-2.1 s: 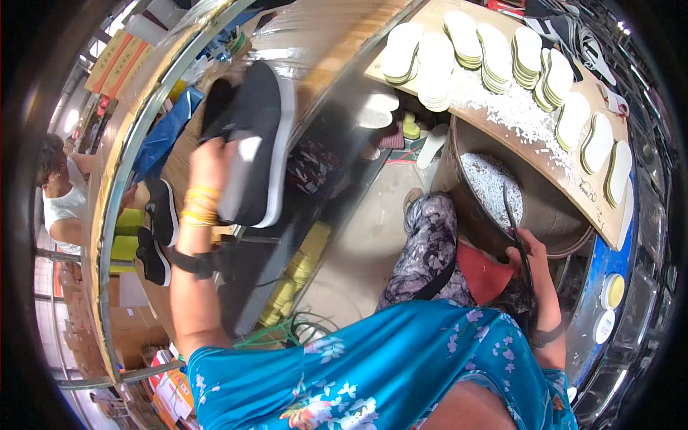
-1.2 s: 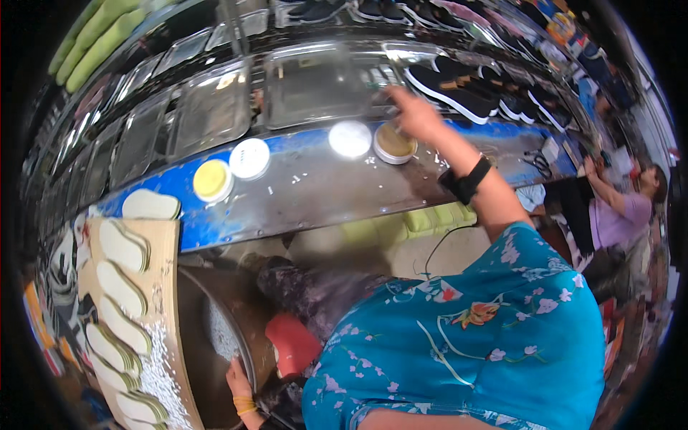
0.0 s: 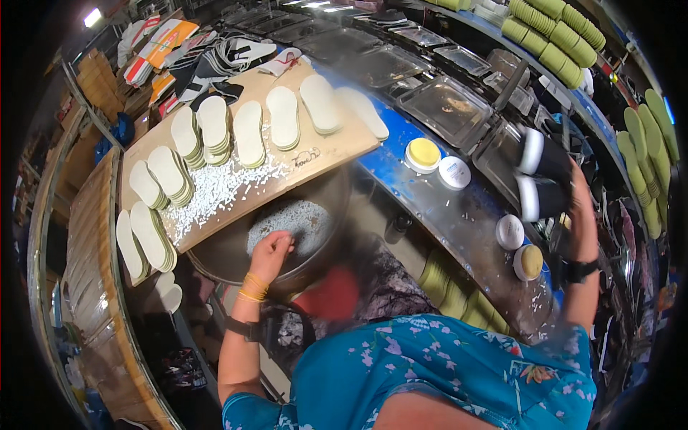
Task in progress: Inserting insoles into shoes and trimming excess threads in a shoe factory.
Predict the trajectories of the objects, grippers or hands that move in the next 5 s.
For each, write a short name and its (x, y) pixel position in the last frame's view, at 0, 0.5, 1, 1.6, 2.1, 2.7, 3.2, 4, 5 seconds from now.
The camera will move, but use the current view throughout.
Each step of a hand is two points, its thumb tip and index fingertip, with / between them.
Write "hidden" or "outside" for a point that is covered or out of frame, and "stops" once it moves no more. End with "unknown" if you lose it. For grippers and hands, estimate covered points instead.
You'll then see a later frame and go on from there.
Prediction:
black scissors: (503, 282) (230, 280) (330, 212) (343, 225) (267, 247) (258, 254) (435, 209) (474, 225) (474, 225)
pair of black slip-on shoes: (543, 176) (235, 244) (275, 216) (270, 232) (221, 308) (243, 305) (224, 292) (262, 236) (263, 245)
left hand: (287, 239)/(291, 238) (217, 284)/(236, 269) (264, 244)/(265, 238) (265, 233)/(256, 235) (208, 326)/(221, 313) (249, 322)/(246, 303) (213, 296)/(230, 284) (269, 272)/(255, 262) (261, 163)/(254, 148)
right hand: (564, 158)/(553, 150) (254, 282)/(240, 260) (332, 231)/(332, 194) (335, 228)/(328, 222) (267, 271)/(266, 241) (266, 283)/(263, 252) (431, 213)/(442, 205) (289, 266)/(283, 225) (285, 152)/(284, 150)

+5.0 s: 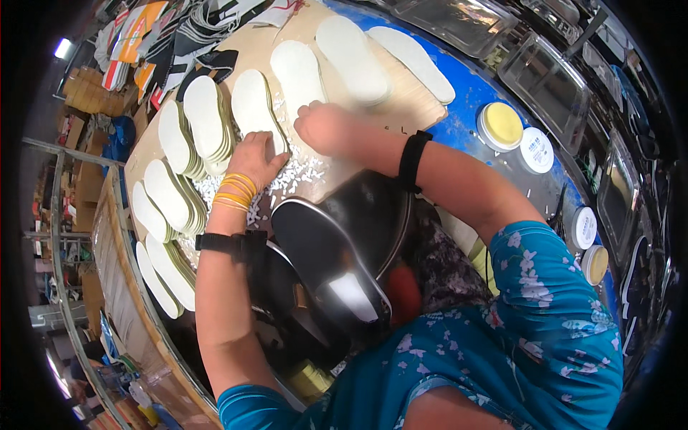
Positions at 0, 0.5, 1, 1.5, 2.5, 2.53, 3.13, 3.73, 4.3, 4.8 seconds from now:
pair of black slip-on shoes: (314, 279) (314, 279) (314, 279) (314, 279) (314, 279) (314, 279) (314, 279) (313, 290) (315, 286) (275, 328)
white and green insole: (256, 110) (252, 130) (251, 378) (330, 406) (330, 423) (330, 421) (320, 395) (306, 328) (325, 344) (242, 379)
white and green insole: (298, 81) (359, 149) (446, 264) (363, 383) (349, 319) (349, 318) (345, 313) (342, 303) (338, 279) (313, 372)
left hand: (283, 155)/(268, 134) (253, 132)/(251, 128) (193, 427)/(195, 412) (365, 406)/(352, 387) (359, 416)/(353, 400) (359, 414)/(352, 398) (347, 400)/(342, 387) (313, 325)/(312, 319) (323, 298)/(315, 290) (282, 360)/(274, 351)
right hand: (313, 133)/(312, 130) (330, 69)/(319, 62) (558, 185)/(544, 165) (405, 389)/(386, 394) (387, 332)/(368, 333) (387, 331)/(367, 332) (362, 359)/(348, 355) (369, 318)/(360, 313) (366, 311)/(366, 306) (390, 303)/(379, 293)

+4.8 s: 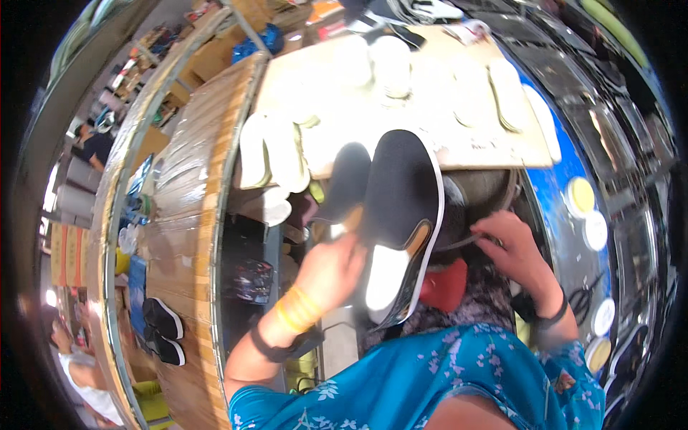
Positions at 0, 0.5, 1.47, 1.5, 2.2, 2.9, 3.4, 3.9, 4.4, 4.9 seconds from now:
black scissors: (582, 300) (582, 300) (582, 300) (582, 300) (582, 300) (582, 300) (580, 302) (539, 258) (423, 237) (426, 239)
pair of black slip-on shoes: (378, 220) (197, 115) hidden hidden hidden (194, 120) stops
pair of black slip-on shoes: hidden hidden (632, 344) (631, 344) (614, 209) (402, 210) (347, 218) (334, 234) (333, 266) (360, 261)
left hand: (361, 252)/(356, 243) (188, 94)/(180, 98) (422, 224)/(411, 229) (422, 224)/(411, 230) (448, 217)/(448, 202) (381, 215)/(365, 224) (336, 234)/(344, 228) (329, 261)/(340, 256) (330, 274)/(340, 267) (341, 270)/(351, 262)
right hand: (482, 243)/(479, 231) (448, 234)/(441, 224) (631, 352)/(634, 356) (631, 351)/(632, 356) (586, 266)/(594, 274) (559, 265)/(570, 262) (580, 300)/(591, 298) (549, 249)/(537, 239) (405, 249)/(413, 221) (414, 258)/(422, 228)

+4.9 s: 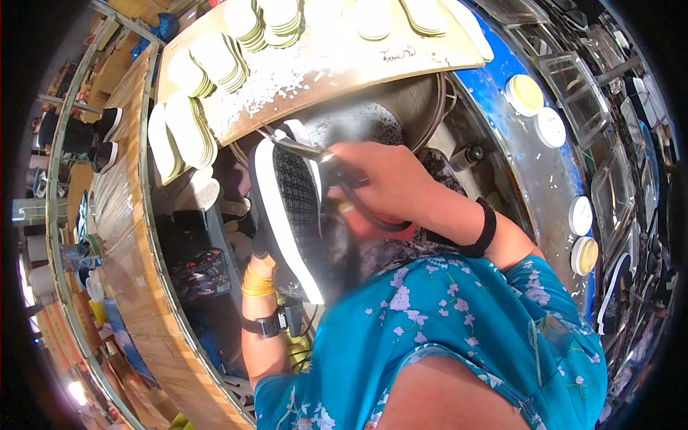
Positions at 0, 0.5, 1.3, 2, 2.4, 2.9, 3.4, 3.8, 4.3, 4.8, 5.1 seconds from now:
black scissors: (335, 168) (548, 184) (554, 199) stops
pair of black slip-on shoes: (292, 215) (271, 188) (324, 149) (321, 146) (321, 146) (321, 146) (321, 146) (324, 142) (320, 137) (93, 209) (96, 202)
white and green insole: hidden hidden (171, 69) (176, 73) (122, 73) (241, 251) (301, 199) (308, 164) hidden hidden hidden
white and green insole: hidden hidden (207, 54) (195, 58) (186, 14) (431, 159) (358, 193) (361, 151) (341, 146) (108, 199) hidden
left hand: (274, 231)/(282, 220) (287, 193)/(293, 181) (299, 174)/(298, 163) (206, 89)/(193, 86) (127, 102)/(131, 108) (223, 268)/(224, 262) (300, 214)/(306, 189) (304, 190)/(305, 179) (330, 146)/(315, 159) (100, 213)/(101, 223) (119, 157)/(116, 157)
right hand: (338, 194)/(339, 158) (544, 168)/(556, 165) (385, 133)/(380, 119) (232, 78)/(230, 73) outside (516, 119)/(506, 103) (387, 242)/(359, 237) (368, 192)/(366, 189) (357, 192)/(359, 187) (377, 163)/(374, 157) (395, 174)/(390, 163)

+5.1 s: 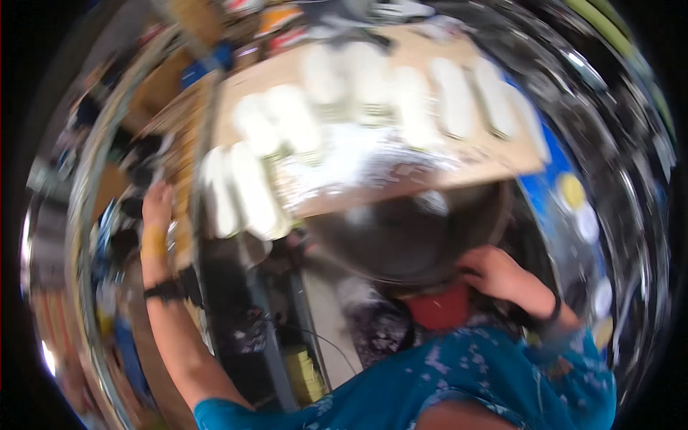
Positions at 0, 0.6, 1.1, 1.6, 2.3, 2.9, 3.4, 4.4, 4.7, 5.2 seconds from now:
black scissors: (582, 290) (582, 290) (582, 290) (582, 290) (575, 289) (580, 288) (457, 273) (508, 252) (585, 283) (586, 279)
pair of black slip-on shoes: hidden (626, 313) (634, 254) (385, 224) (385, 228) (320, 268) hidden hidden hidden (385, 241)
left hand: (168, 189)/(163, 186) (432, 269)/(418, 260) (440, 254)/(434, 246) (362, 244)/(341, 237) (384, 241)/(372, 245) (314, 316)/(324, 302) unknown
right hand: (466, 278)/(462, 267) (628, 323)/(633, 328) (638, 276)/(633, 274) (408, 286)/(406, 283) (581, 278)/(589, 278) (579, 288)/(582, 283) (452, 287)/(445, 252) (496, 265)/(502, 237) (582, 279)/(591, 272) (471, 290)/(475, 241)

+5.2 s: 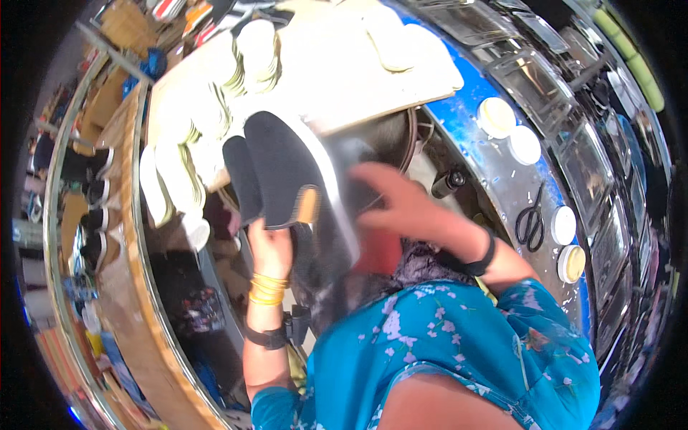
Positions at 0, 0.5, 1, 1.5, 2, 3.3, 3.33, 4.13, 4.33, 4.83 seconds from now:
white and green insole: hidden (226, 51) (226, 51) (221, 54) (222, 44) (166, 177) (174, 201) (279, 256) (277, 233) (281, 227)
white and green insole: hidden (258, 45) (258, 45) (255, 47) (258, 47) (370, 106) (383, 139) (322, 240) (325, 235) (326, 205)
left hand: (282, 215)/(272, 200) (308, 105)/(298, 93) (319, 98)/(306, 85) (234, 85)/(221, 73) (253, 67)/(239, 49) (105, 234)/(112, 221) (111, 252)/(118, 240) (315, 296)/(314, 274) (290, 255)/(290, 235) (279, 256)/(282, 243)
right hand: (371, 222)/(361, 171) (350, 90)/(349, 75) (346, 82)/(345, 77) (260, 81)/(257, 69) (287, 64)/(287, 48) (470, 54)/(458, 41) (476, 70)/(464, 57) (368, 282)/(352, 277) (367, 274)/(349, 271) (355, 247)/(343, 239)

